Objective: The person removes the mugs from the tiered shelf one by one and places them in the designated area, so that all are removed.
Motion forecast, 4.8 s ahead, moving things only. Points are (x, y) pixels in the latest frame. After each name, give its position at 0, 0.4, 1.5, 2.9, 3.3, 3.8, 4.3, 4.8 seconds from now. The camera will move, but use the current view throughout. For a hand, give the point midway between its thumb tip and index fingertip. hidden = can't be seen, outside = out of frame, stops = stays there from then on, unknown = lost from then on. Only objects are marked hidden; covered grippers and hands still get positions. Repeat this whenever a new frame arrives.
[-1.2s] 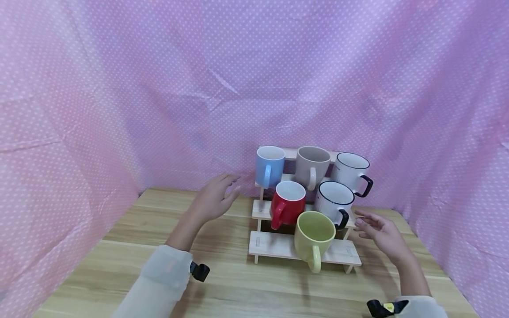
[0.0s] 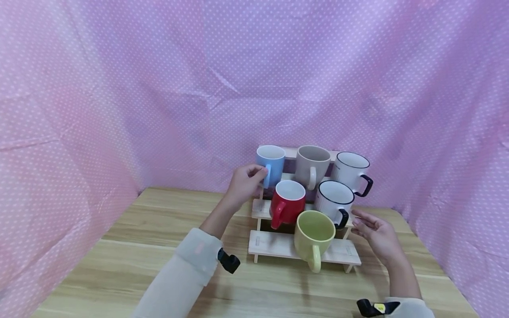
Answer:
light blue mug: (270, 165) (270, 165) (263, 162) (185, 174) (174, 183) (170, 191) stops
left hand: (265, 172) (267, 171) (257, 170) (177, 182) (167, 189) (162, 198) (156, 200) (153, 199)

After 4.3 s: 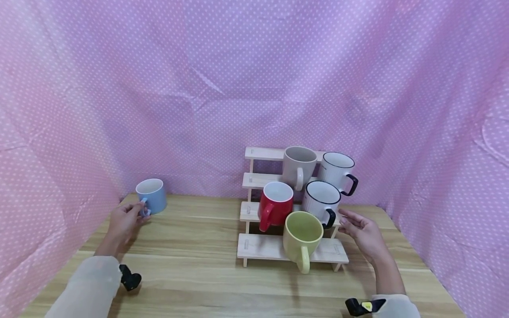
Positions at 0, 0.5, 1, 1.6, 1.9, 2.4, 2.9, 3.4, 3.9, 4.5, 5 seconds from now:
left hand: (139, 206) (136, 205) (132, 188) (155, 173) (176, 167) (213, 166) (246, 172) (272, 176) (292, 186) (300, 186) (302, 184)

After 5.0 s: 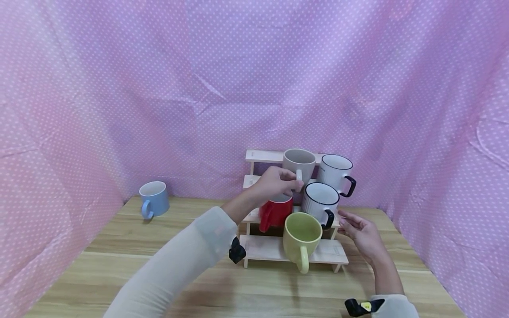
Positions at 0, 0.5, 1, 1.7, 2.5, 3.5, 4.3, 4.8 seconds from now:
gray mug: (299, 169) (299, 169) (299, 168) (296, 160) (257, 147) (204, 158) (189, 182) (186, 194)
left hand: (300, 185) (299, 181) (299, 178) (295, 170) (253, 157) (199, 168) (183, 191) (177, 202)

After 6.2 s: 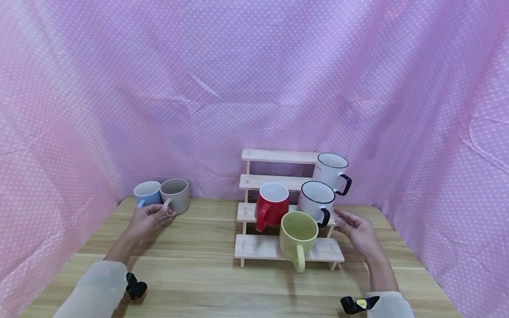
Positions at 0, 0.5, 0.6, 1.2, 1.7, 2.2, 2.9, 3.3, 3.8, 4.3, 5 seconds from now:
left hand: (163, 210) (163, 211) (163, 211) (158, 189) (177, 178) (208, 176) (252, 177) (273, 176) (298, 177) (318, 177) (340, 179)

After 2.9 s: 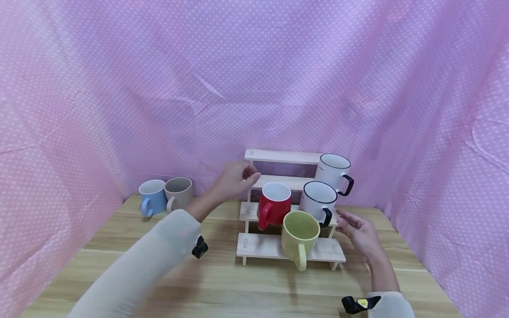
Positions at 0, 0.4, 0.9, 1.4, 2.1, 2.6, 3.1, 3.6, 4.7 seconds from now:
left hand: (255, 176) (275, 176) (300, 177) (320, 177) (342, 180) (349, 184) (349, 187) stops

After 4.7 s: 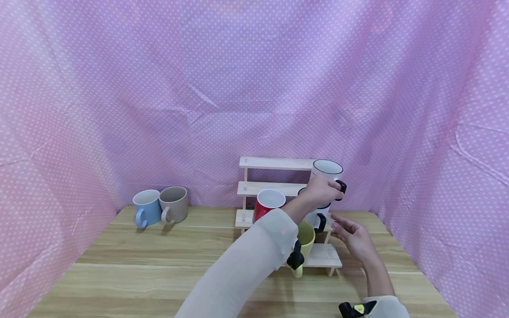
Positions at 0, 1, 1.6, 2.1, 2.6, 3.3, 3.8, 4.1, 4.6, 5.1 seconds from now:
white mug with black rim and handle: (326, 178) (327, 178) (326, 178) (330, 177) (333, 179) (339, 169) (317, 161) (299, 158) (270, 151) (239, 155)
left hand: (343, 194) (345, 187) (343, 188) (341, 185) (339, 180) (340, 173) (313, 167) (294, 163) (262, 160) (228, 162)

